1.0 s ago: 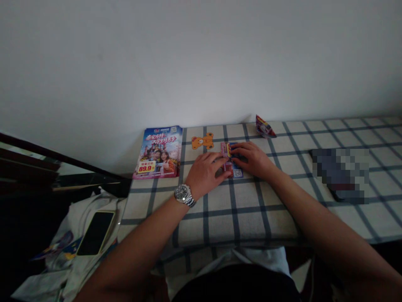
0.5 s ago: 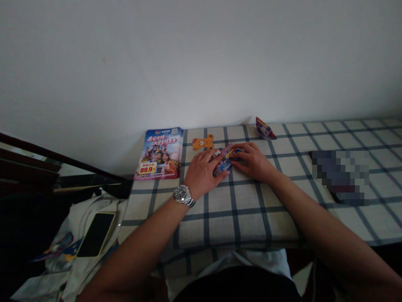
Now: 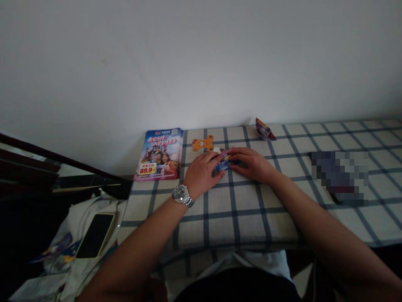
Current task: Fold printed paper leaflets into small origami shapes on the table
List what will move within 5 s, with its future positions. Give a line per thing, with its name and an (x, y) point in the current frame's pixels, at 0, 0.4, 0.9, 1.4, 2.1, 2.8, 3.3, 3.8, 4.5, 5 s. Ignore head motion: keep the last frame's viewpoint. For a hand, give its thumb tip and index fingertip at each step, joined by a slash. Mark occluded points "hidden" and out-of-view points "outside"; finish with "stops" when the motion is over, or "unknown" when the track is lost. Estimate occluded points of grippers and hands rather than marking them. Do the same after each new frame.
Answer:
left hand: (223, 171)/(225, 157) (221, 167)/(224, 159) (221, 167)/(223, 160) (215, 158)/(214, 156) (219, 162)/(223, 154) (227, 177)/(233, 168) (227, 175)/(231, 168) (224, 170)/(226, 159) (226, 176)/(230, 167) (230, 177)/(233, 168)
right hand: (232, 167)/(227, 161) (233, 166)/(227, 161) (238, 159)/(232, 159) (242, 156)/(239, 153) (240, 155)/(239, 152) (240, 155)/(235, 149) (236, 161)/(230, 158) stops

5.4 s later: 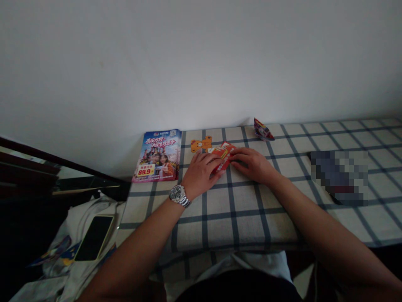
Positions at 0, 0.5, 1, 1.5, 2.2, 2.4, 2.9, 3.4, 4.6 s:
folded printed paper leaflet: (222, 157) (221, 156) (221, 160) (223, 160) (222, 161) (222, 161) (222, 161) (223, 160) (231, 167)
left hand: (223, 172)/(225, 162) (219, 169)/(222, 160) (221, 171)/(224, 166) (223, 171)/(224, 167) (220, 165)/(222, 161) (220, 164)/(222, 161) (220, 163)/(222, 161) (222, 167)/(224, 163) (230, 180)/(234, 174)
right hand: (233, 164)/(228, 162) (233, 164)/(227, 163) (231, 172)/(224, 166) (233, 168)/(230, 168) (231, 164)/(228, 161) (230, 165)/(226, 162) (229, 168)/(224, 164) (230, 167)/(223, 162) (234, 165)/(229, 165)

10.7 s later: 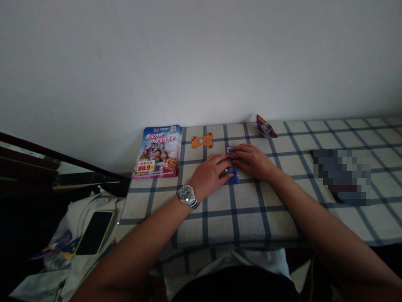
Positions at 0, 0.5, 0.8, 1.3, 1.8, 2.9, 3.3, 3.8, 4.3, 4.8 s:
right hand: (234, 162)/(229, 159) (234, 162)/(229, 160) (234, 162)/(229, 160) (234, 162)/(229, 160) (234, 161)/(229, 160) (235, 161)/(230, 159) (237, 154)/(236, 153) (236, 156)/(236, 156) (237, 156)/(235, 156) (237, 150)/(236, 152)

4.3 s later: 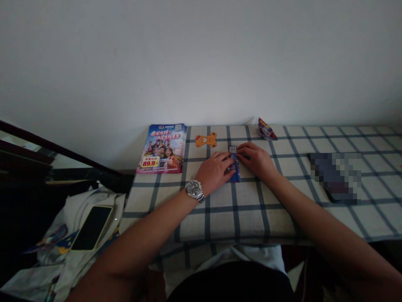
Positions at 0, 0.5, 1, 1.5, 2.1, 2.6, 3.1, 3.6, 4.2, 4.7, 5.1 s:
right hand: (238, 156)/(237, 157) (238, 150)/(237, 152) (238, 144)/(238, 147) (238, 149)/(237, 150) (238, 157)/(236, 156) (238, 158)/(235, 156) (239, 161)/(235, 156) (239, 163)/(234, 155) (241, 176)/(234, 160) (245, 181)/(237, 171) (248, 191)/(239, 181)

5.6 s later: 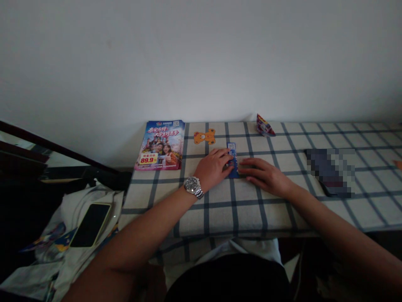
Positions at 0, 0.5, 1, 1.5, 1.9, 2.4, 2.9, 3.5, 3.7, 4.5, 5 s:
left hand: (232, 167)/(233, 159) (232, 167)/(233, 160) (232, 168)/(233, 161) (230, 166)/(231, 158) (229, 165)/(230, 156) (229, 165)/(230, 157) (229, 164)/(231, 157) (229, 164)/(231, 157) (229, 164)/(231, 157) (223, 160)/(230, 156) (229, 163)/(229, 157)
right hand: (248, 179)/(237, 173) (240, 160)/(236, 157) (235, 149)/(236, 150) (237, 146)/(236, 147) (233, 151)/(233, 151) (235, 160)/(233, 157) (237, 172)/(230, 161) (236, 172)/(230, 160) (235, 173)/(230, 160) (229, 175)/(230, 159) (235, 156)/(230, 151)

